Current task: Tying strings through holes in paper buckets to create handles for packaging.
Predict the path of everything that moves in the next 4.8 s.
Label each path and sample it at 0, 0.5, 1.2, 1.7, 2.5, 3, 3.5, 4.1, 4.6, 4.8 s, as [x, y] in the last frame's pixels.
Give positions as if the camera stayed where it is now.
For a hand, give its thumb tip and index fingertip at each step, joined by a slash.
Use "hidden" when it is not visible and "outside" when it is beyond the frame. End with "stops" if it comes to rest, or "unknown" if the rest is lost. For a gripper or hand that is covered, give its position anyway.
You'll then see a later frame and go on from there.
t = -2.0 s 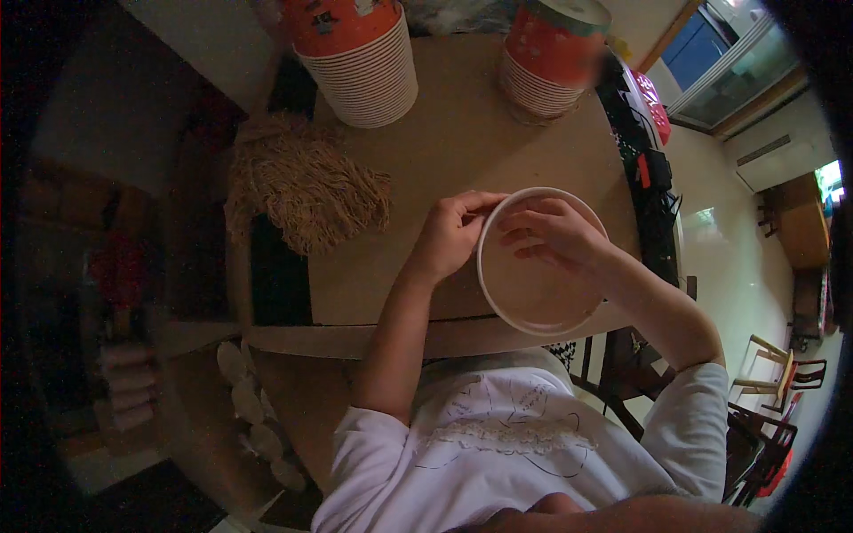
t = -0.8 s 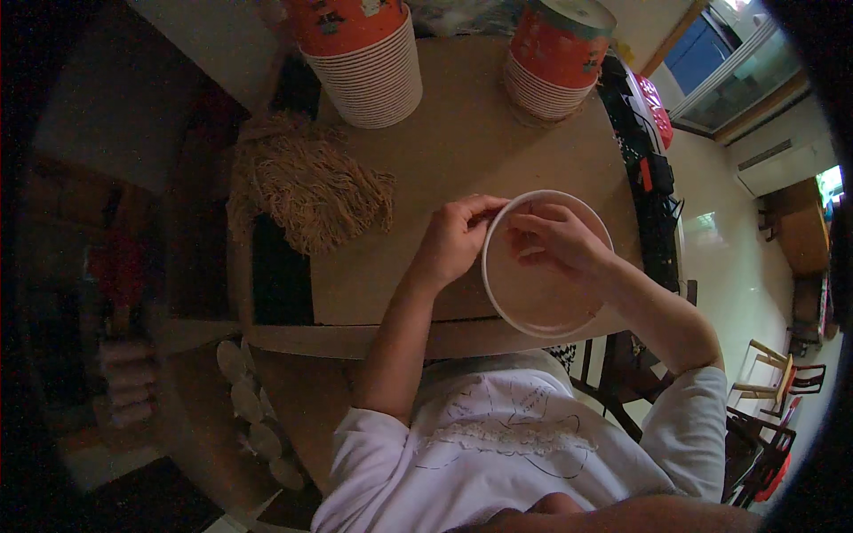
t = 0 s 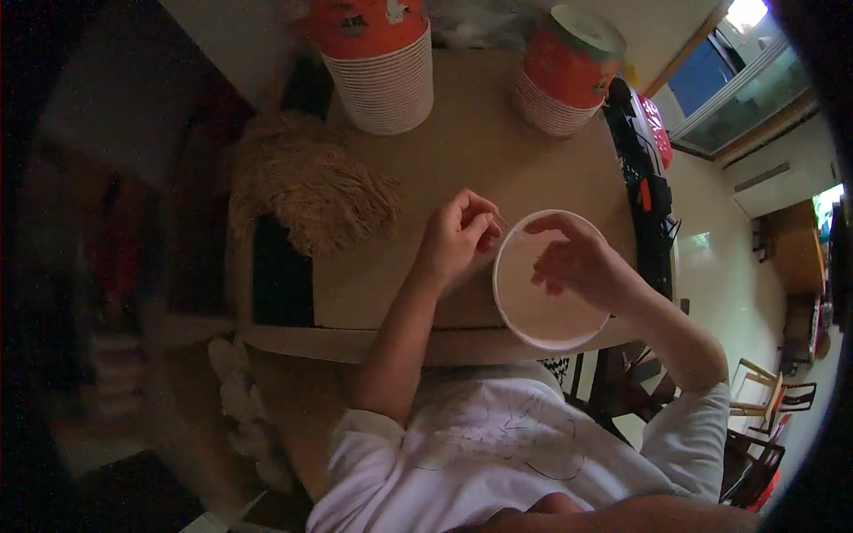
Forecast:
orange printed paper bucket: [548, 285] [559, 288] [540, 301] [519, 288] [547, 314] [533, 336] [523, 335] stops
piece of brown twine: [504, 224] [510, 271] [519, 235] [533, 218] [539, 245] [536, 264] [497, 327] [527, 269] [515, 268] [522, 263]
left hand: [491, 213]/[494, 213] [501, 215]/[504, 218] [508, 232]/[503, 223] [539, 232]/[526, 220] [529, 253]/[525, 243] [533, 259]/[526, 257] [522, 262]/[516, 254] [513, 262]/[506, 256] [500, 271]/[500, 267] [508, 274]/[511, 260]
right hand: [540, 262]/[527, 256] [518, 206]/[513, 202] [536, 227]/[538, 222] [540, 215]/[539, 209] [553, 248]/[551, 240] [542, 268]/[543, 265] [535, 250]/[530, 251] [531, 250]/[526, 245] stops

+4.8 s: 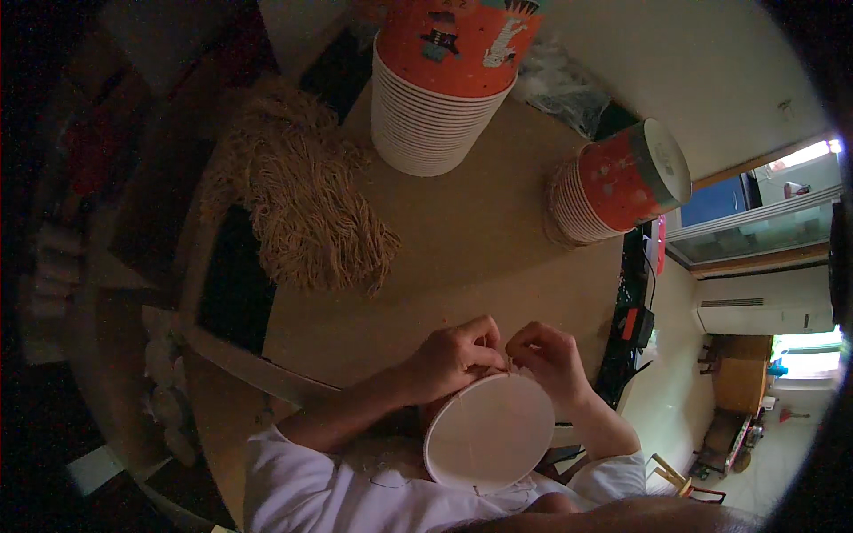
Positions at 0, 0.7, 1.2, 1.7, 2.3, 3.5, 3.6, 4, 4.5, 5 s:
orange printed paper bucket: [488, 430] [502, 433] [504, 430] [505, 429] [505, 429] [494, 433] stops
piece of brown twine: [508, 369] [513, 369] [510, 366] [513, 364] [513, 368] [491, 403] [491, 403] [491, 404] [492, 407] [487, 411]
left hand: [493, 376]/[501, 366] [493, 385]/[502, 373] [495, 379]/[500, 371] [494, 384]/[508, 365] [504, 371]/[504, 364] [501, 354]/[506, 363] [502, 353]/[507, 362] [500, 354]/[505, 362] [498, 359]/[506, 362] [499, 364]/[507, 363]
right hand: [513, 357]/[514, 350] [533, 338]/[535, 327] [524, 355]/[522, 351] [525, 355]/[523, 352] [521, 355]/[521, 351] [520, 376]/[521, 365] [519, 377]/[520, 364] [520, 375]/[519, 368] [525, 389]/[517, 370] [531, 383]/[516, 370]

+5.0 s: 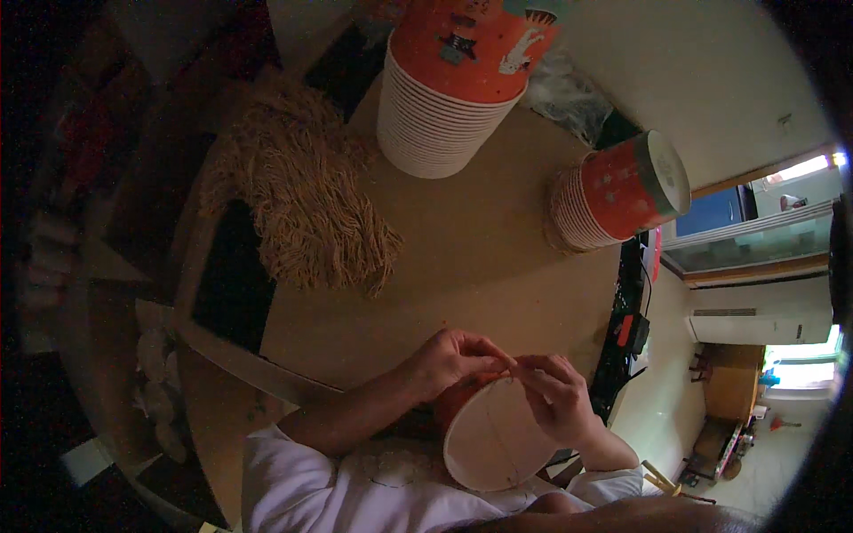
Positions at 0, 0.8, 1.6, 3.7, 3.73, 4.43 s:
left hand: [500, 365]/[507, 364] [498, 361]/[502, 346] [488, 352]/[493, 346] [494, 364]/[492, 357] [493, 363]/[492, 357] [492, 357]/[491, 353]
right hand: [531, 384]/[518, 371] [518, 362]/[516, 359] [508, 366]/[514, 359] [511, 367]/[520, 354] [510, 367]/[519, 354] [506, 367]/[507, 360]

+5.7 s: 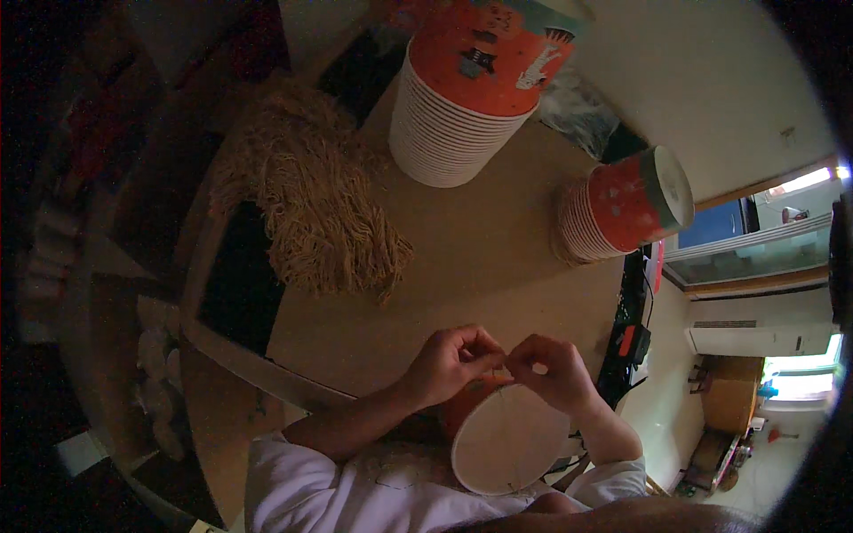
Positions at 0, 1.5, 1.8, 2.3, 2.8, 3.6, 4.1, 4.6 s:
left hand: [499, 358]/[493, 354] [509, 373]/[502, 348] [505, 377]/[498, 360] [502, 376]/[491, 363] [500, 372]/[493, 352] [493, 355]/[492, 347] stops

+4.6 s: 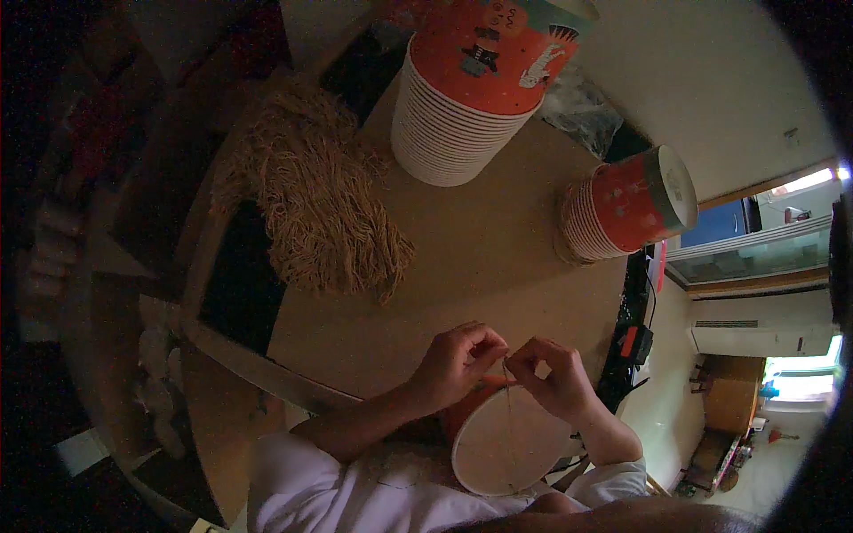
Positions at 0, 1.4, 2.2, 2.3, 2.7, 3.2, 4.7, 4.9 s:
orange printed paper bucket: [508, 437] [505, 431] [507, 431] [506, 431] [494, 429] [491, 437] [489, 438] [495, 433]
piece of brown twine: [509, 402] [510, 396] [520, 394] [520, 394] [508, 355] [509, 376] [498, 387] [504, 372]
left hand: [500, 351]/[496, 348] [504, 348]/[499, 349] [518, 359]/[512, 365] [517, 361]/[513, 366] [484, 349]/[486, 354] [499, 359]/[497, 351] [501, 369]/[505, 362] [502, 363]/[499, 358]
right hand: [516, 370]/[516, 364] [517, 366]/[515, 356] [522, 354]/[527, 330] [524, 350]/[531, 326] [527, 361]/[533, 334] [521, 361]/[529, 346] [518, 381]/[519, 377] [525, 364]/[526, 355]

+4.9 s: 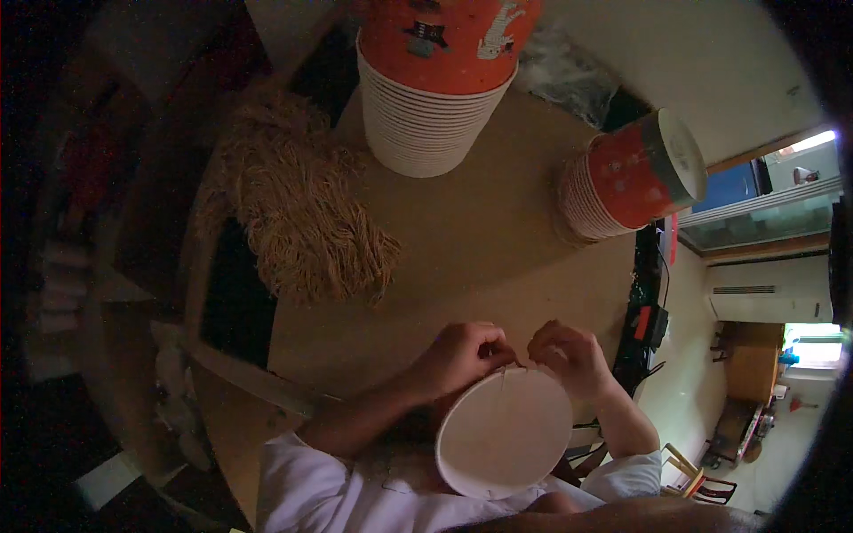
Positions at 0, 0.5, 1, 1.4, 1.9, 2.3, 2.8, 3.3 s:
orange printed paper bucket: [503, 432] [508, 435] [508, 440] [502, 404] [503, 378] [495, 381] [532, 395] [538, 407]
piece of brown twine: [509, 369] [508, 374] [508, 368] [536, 363] [563, 356] [460, 329] hidden hidden
left hand: [506, 359]/[503, 354] [507, 356]/[500, 351] [495, 352]/[489, 347] [454, 332]/[451, 329] [443, 326]/[444, 323] [466, 339]/[466, 328] [507, 415]/[516, 406] [508, 440]/[524, 443]
right hand: [530, 359]/[531, 350] [518, 361]/[515, 373] [529, 381]/[527, 386] [566, 363]/[561, 364] [568, 346]/[557, 348] [568, 362]/[561, 353] [568, 401]/[574, 391] [593, 396]/[602, 359]

